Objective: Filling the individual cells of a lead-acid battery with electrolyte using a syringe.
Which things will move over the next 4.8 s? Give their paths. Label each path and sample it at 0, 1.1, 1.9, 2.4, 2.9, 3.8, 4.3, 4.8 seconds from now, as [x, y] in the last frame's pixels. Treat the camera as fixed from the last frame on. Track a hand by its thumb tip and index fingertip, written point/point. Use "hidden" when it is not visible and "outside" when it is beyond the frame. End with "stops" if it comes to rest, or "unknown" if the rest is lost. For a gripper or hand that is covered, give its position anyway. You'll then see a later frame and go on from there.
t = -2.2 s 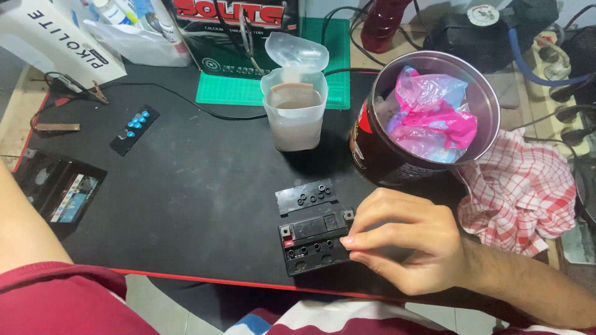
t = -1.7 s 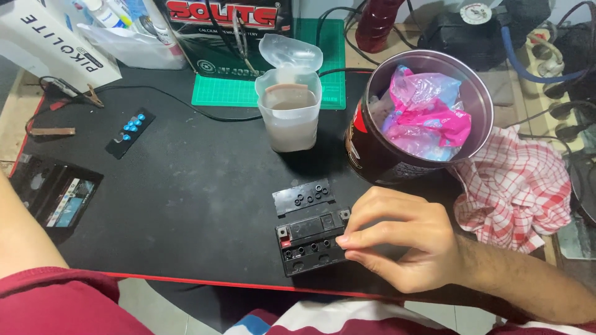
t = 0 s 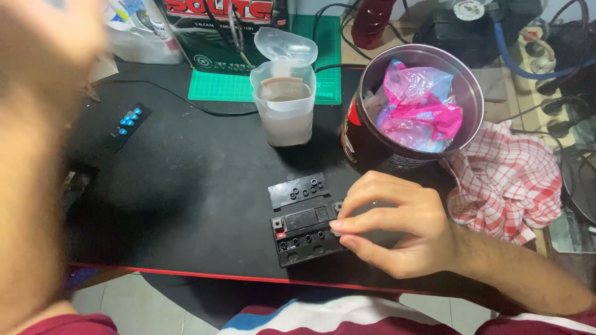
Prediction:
thin clear plastic syringe: [334, 230] [341, 237] [349, 235] [347, 239] [346, 237] [342, 240] [348, 238] [340, 238]
left hand: outside/[67, 22] [333, 261]/[347, 239] [338, 267]/[352, 237] [338, 260]/[352, 239] [336, 259]/[350, 238] [337, 268]/[349, 243] [336, 268]/[351, 239] [336, 268]/[348, 247]
right hand: [342, 236]/[337, 231] [347, 238]/[340, 233] [357, 234]/[353, 235] [361, 236]/[359, 238] [367, 233]/[352, 240] [356, 238]/[359, 244] [357, 238]/[361, 242] [346, 250]/[328, 236]

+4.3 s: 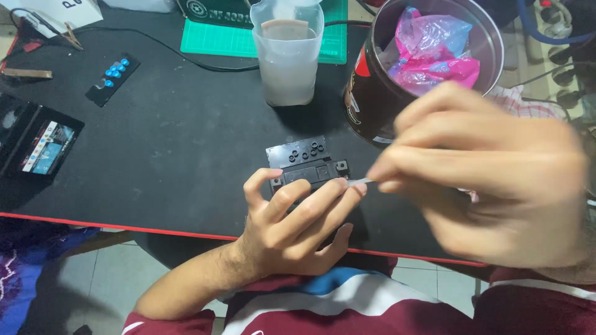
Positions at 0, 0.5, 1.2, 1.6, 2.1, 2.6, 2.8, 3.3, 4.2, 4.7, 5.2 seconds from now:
thin clear plastic syringe: [358, 181] [348, 184] [352, 182] [343, 185] [346, 192] [370, 189] [393, 199] [375, 220] [346, 239] [335, 246] [340, 251]
left hand: [341, 218]/[358, 187] [341, 218]/[354, 197] [344, 221]/[355, 190] [349, 188]/[345, 176] [342, 186]/[348, 189] [351, 186]/[360, 179] [351, 201]/[370, 189] [352, 221]/[363, 205] [332, 238]/[342, 229] [312, 241]/[332, 230] [314, 236]/[331, 231]
right hand: [372, 174]/[376, 179] [355, 194]/[336, 178] [373, 170]/[353, 173] [351, 181]/[342, 177] [367, 185]/[355, 184] [379, 198]/[378, 185] [427, 207]/[429, 203] [414, 243]/[427, 243] [370, 276]/[386, 285] [351, 291]/[365, 291] [360, 277]/[363, 280]

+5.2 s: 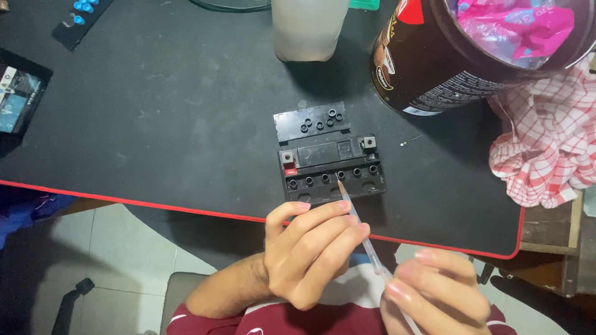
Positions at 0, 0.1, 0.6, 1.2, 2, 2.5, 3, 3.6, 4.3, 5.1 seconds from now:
thin clear plastic syringe: [369, 248] [371, 257] [384, 250] [383, 249] outside outside outside outside outside [403, 224]
left hand: [344, 234]/[363, 227] [352, 242]/[364, 234] [367, 241]/[379, 227] [368, 237]/[381, 225] outside outside outside outside unknown
right hand: [386, 274]/[391, 280] [398, 280]/[398, 290] [427, 285]/[423, 307] [400, 275]/[413, 295] unknown

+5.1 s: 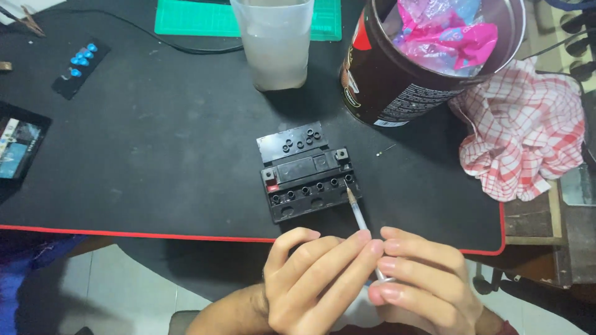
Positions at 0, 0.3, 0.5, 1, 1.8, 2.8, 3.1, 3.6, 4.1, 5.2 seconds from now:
thin clear plastic syringe: [362, 226] [366, 217] [364, 216] [364, 224] [370, 251] outside outside outside outside outside
left hand: [364, 290]/[377, 247] [365, 273]/[376, 238] [360, 281]/[374, 232] [363, 263]/[374, 225] [349, 282]/[375, 243] outside outside outside outside outside
right hand: [373, 282]/[393, 280] [368, 282]/[380, 275] [363, 277]/[375, 271] [366, 264]/[377, 265] [367, 288]/[364, 289] outside outside outside outside outside

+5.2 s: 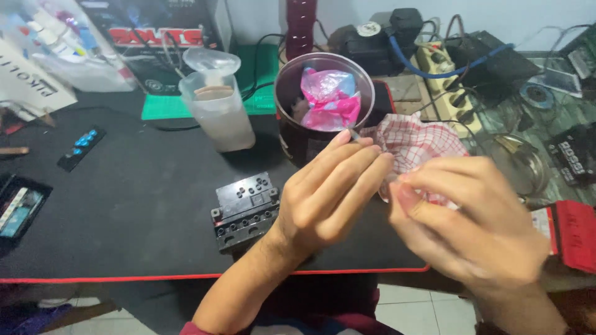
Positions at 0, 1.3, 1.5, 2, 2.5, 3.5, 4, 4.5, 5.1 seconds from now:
thin clear plastic syringe: [386, 167] [290, 194] [290, 190] [286, 188] [294, 186] [284, 182] [289, 185] [379, 170] hidden
small black lead-acid battery: [247, 222] [245, 220] [248, 220] [249, 220] [251, 222] [248, 220] [245, 220] [250, 210] [250, 210]
left hand: [375, 179]/[387, 161] [242, 255]/[212, 195] [241, 254]/[214, 196] [239, 254]/[216, 197] [238, 251]/[217, 199] [222, 241]/[213, 197] [226, 252]/[209, 194] [220, 226]/[206, 152] [322, 49]/[338, 11]
right hand: [400, 190]/[414, 195] [315, 185]/[320, 186] [314, 186]/[314, 179] [309, 180]/[309, 168] [322, 172]/[316, 169] [310, 164]/[304, 164] [322, 168]/[309, 169] [431, 197]/[443, 205] [368, 49]/[363, 58]

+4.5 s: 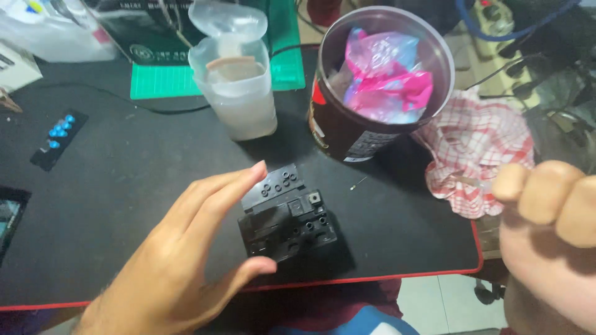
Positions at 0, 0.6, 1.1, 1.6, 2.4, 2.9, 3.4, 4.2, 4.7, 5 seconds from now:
thin clear plastic syringe: [486, 186] hidden hidden hidden [504, 28] [510, 49] [516, 70] hidden hidden [435, 194]
left hand: [276, 264]/[254, 169] [554, 20]/outside [466, 32]/outside [451, 17]/outside [468, 48]/[451, 49] [450, 43]/[473, 61] [472, 56]/[487, 81] [524, 80]/[518, 108] [489, 208]/[480, 195] [342, 267]/[303, 216]
right hand: outside outside/[569, 34] outside/[483, 16] outside outside/[559, 61] [581, 33]/[502, 110] outside/[533, 143] outside/[543, 188] [534, 200]/[488, 191] [506, 215]/[479, 224]

